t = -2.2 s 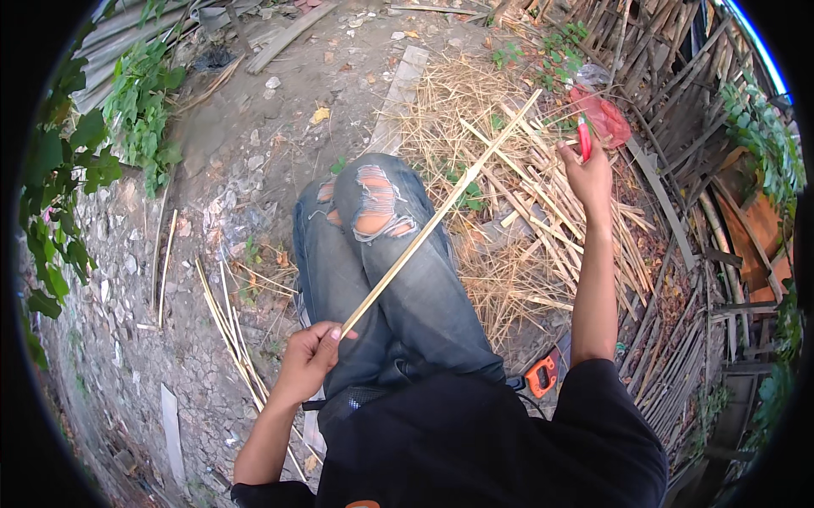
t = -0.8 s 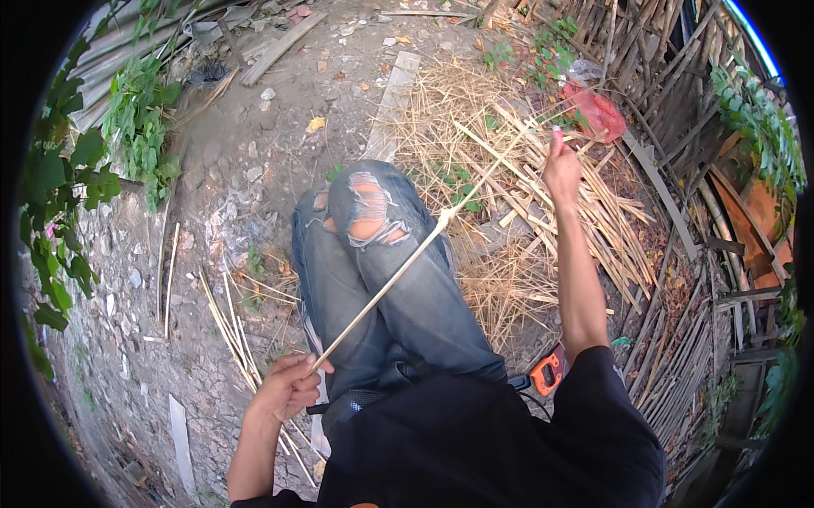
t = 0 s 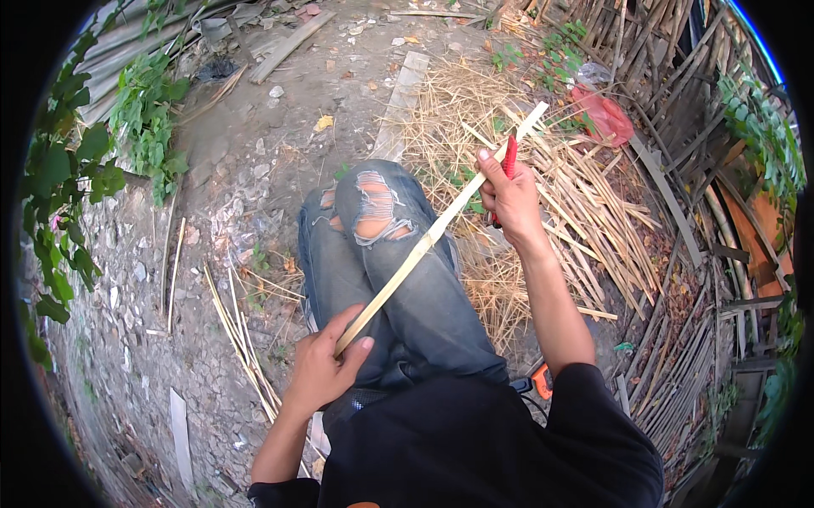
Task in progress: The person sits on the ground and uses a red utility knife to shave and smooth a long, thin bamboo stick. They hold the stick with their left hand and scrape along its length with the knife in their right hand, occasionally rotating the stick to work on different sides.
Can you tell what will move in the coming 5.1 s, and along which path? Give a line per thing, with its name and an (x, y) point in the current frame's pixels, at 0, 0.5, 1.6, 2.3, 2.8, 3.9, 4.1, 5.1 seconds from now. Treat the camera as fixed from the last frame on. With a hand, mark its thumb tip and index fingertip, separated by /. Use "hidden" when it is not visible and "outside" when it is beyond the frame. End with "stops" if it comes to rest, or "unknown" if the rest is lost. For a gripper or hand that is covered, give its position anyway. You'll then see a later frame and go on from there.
long thin bamboo strip: (441, 225) (420, 131) (426, 225) (444, 199) (431, 205) (435, 204) (438, 206) (418, 229)
red utility knife: (509, 163) (508, 185) (537, 180) (441, 263) (434, 263) (452, 244) (439, 249) (475, 193)
left hand: (367, 335)/(360, 309) (352, 291)/(360, 271) (345, 298)/(340, 266) (402, 300)/(400, 273) (405, 300)/(401, 274) (376, 303)/(372, 285) (375, 303)/(373, 287) (345, 329)/(345, 314)
right hand: (482, 151)/(479, 172) (472, 180)/(464, 182) (512, 157)/(499, 176) (432, 272)/(451, 269) (424, 269)/(441, 266) (440, 245)/(455, 257) (428, 252)/(446, 262) (457, 202)/(473, 214)

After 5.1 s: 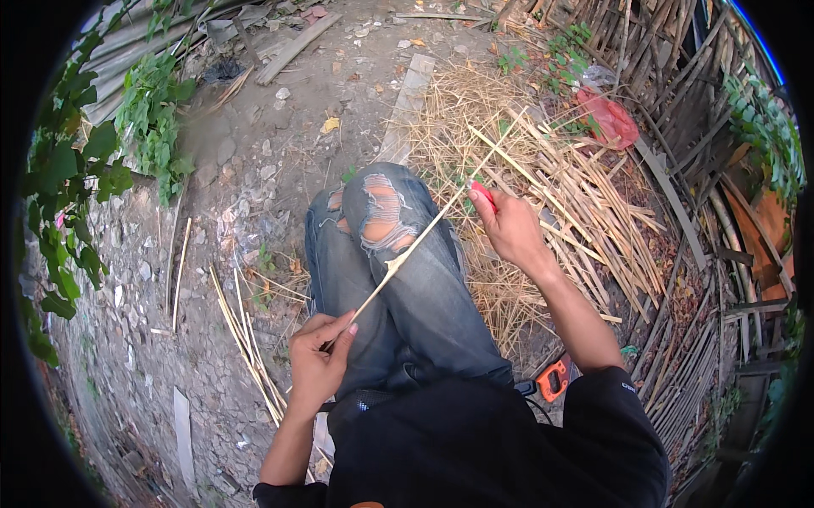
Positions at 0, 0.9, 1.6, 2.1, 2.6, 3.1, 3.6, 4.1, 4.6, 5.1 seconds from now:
long thin bamboo strip: (426, 232) (431, 252) (425, 259) (397, 279) (402, 269) (403, 270) (390, 278) (389, 278) (384, 282) (377, 287)
red utility knife: (483, 197) (441, 268) (448, 265) (476, 252) (476, 217) (443, 257) (482, 229) (444, 259) (503, 204) (525, 195)
left hand: (353, 330)/(353, 315) (351, 345)/(352, 330) (343, 349)/(344, 334) (316, 365)/(316, 351) (318, 359)/(320, 346) (314, 353)/(314, 343) (300, 363)/(300, 353) (298, 363)/(299, 354) (292, 364)/(291, 356) (287, 370)/(288, 362)
right hand: (465, 206)/(481, 218) (431, 273)/(454, 277) (443, 256)/(466, 258) (463, 251)/(480, 267) (463, 215)/(480, 236) (432, 260)/(457, 263) (471, 227)/(488, 248) (441, 248)/(466, 261) (497, 205)/(507, 233) (519, 191)/(523, 222)

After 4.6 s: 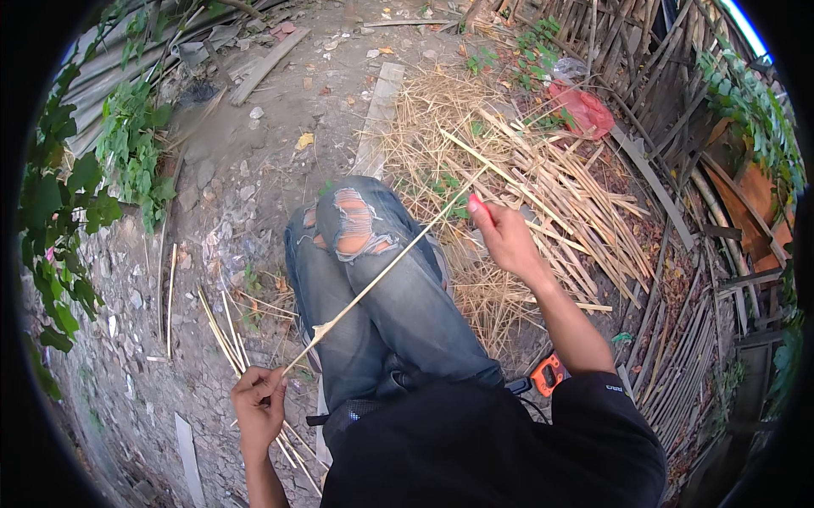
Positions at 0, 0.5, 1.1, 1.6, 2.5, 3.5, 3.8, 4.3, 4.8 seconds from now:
long thin bamboo strip: (365, 291) (359, 297) (356, 297) (358, 293) (349, 298) (341, 302) (348, 297) (365, 289) (358, 293)
red utility knife: (477, 204) (498, 193) (480, 199) (475, 201) (501, 175) (476, 206) (414, 266) (428, 253) (519, 186)
left hand: (282, 379)/(281, 371) (278, 384)/(279, 377) (271, 390)/(274, 380) (266, 389)/(277, 371) (261, 392)/(268, 376) (254, 394)/(261, 381) (264, 389)/(272, 376) (286, 379)/(298, 361) (274, 385)/(281, 370)
right hand: (470, 206)/(483, 233) (491, 190)/(499, 220) (469, 198)/(481, 227) (465, 201)/(480, 225) (489, 174)/(494, 204) (464, 207)/(478, 229) (402, 272)/(428, 276) (418, 252)/(439, 259) (503, 177)/(492, 194)

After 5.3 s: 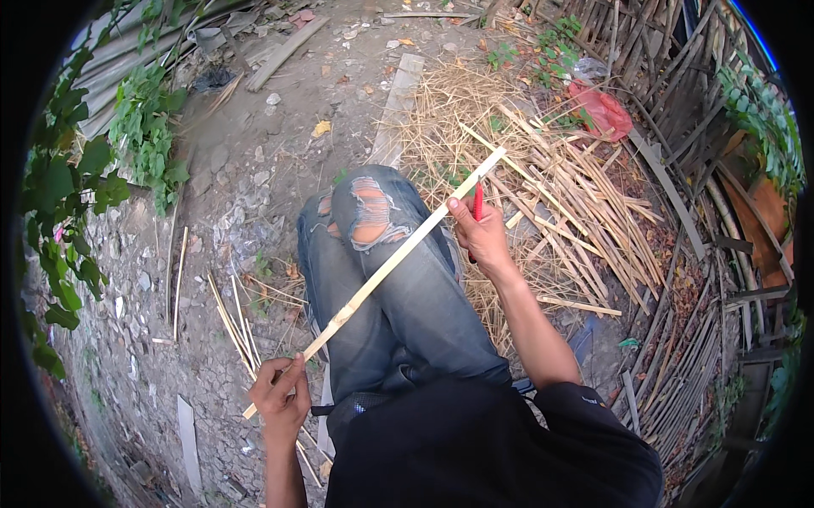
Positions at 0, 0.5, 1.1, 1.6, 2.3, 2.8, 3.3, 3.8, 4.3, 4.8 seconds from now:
long thin bamboo strip: (376, 278) (405, 251) (406, 249) (404, 248) (416, 233) (411, 235) (414, 233) (411, 238) (411, 238) (415, 231)
red utility knife: (478, 203) (455, 226) (482, 179) (442, 216) (451, 210) (430, 225) (437, 235) (453, 225) (438, 237) (477, 246)
left hand: (298, 368)/(303, 354) (353, 323)/(351, 309) (346, 323)/(346, 310) (354, 321)/(355, 308) (368, 307)/(366, 293) stops
right hand: (450, 200)/(455, 218) (426, 231)/(442, 236) (480, 183)/(483, 206) (439, 215)/(442, 230) (447, 210)/(447, 223) (427, 226)/(428, 235) (436, 218)/(431, 243) (418, 234)/(430, 226) (417, 250)/(431, 236) (440, 264)/(453, 261)

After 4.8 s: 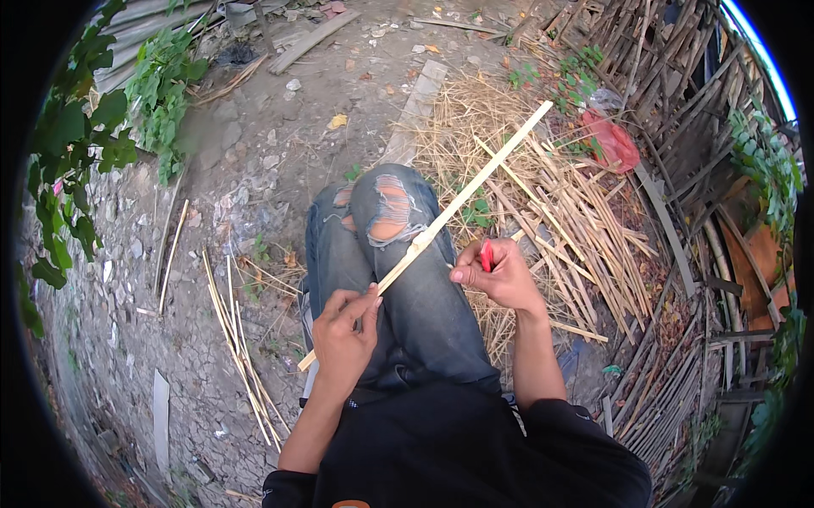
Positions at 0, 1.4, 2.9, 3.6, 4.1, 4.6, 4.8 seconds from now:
long thin bamboo strip: (427, 235) (434, 229) (429, 244) (427, 248) (433, 242) (435, 249) (435, 253)
red utility knife: (487, 257) (449, 251) (470, 210) (443, 234) (457, 258) (465, 242) (468, 244)
right hand: (449, 270)/(461, 268) (443, 232)/(455, 263) (469, 210)/(467, 225) (444, 233)/(443, 249) (453, 232)/(464, 270) (439, 246)/(466, 262) (441, 253)/(462, 263)

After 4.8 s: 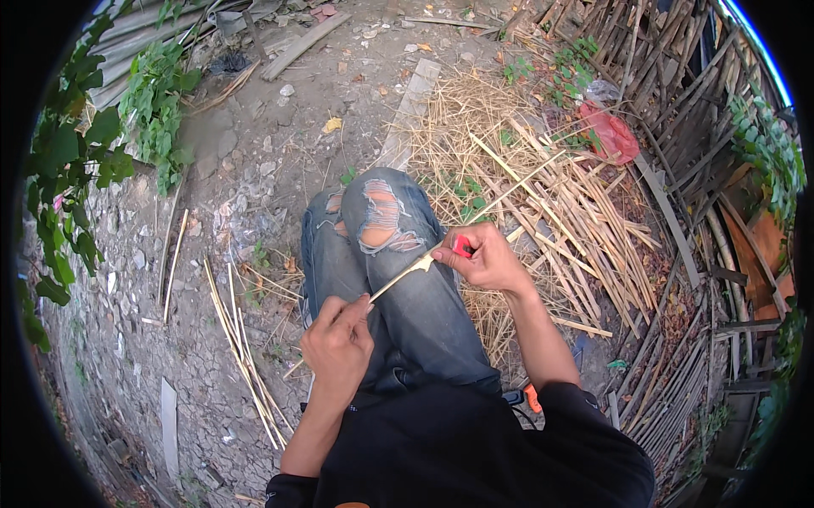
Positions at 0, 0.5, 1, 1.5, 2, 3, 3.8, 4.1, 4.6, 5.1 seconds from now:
long thin bamboo strip: (429, 257) (426, 252) (428, 248) (427, 249) (420, 249) (405, 264) (396, 272) (386, 282) (369, 295) (368, 296)
red utility knife: (462, 246) (494, 262) (466, 248) (455, 237) (441, 256) (462, 235) (429, 271) (451, 246) (527, 196) (478, 220)
left hand: (362, 309)/(365, 301) (366, 304)/(366, 296) (370, 304)/(367, 298) (370, 305)/(365, 297) (371, 307)/(364, 295) (343, 325)/(341, 311) (325, 340)/(321, 328) (322, 349)/(318, 335) (280, 370)/(277, 359) (287, 365)/(287, 352)
right hand: (434, 256)/(456, 266) (464, 298)/(477, 293) (465, 248)/(463, 252) (455, 244)/(457, 258) (432, 260)/(444, 267) (460, 225)/(467, 230) (420, 277)/(435, 276) (439, 246)/(446, 244) (517, 198)/(517, 215) (469, 220)/(476, 233)

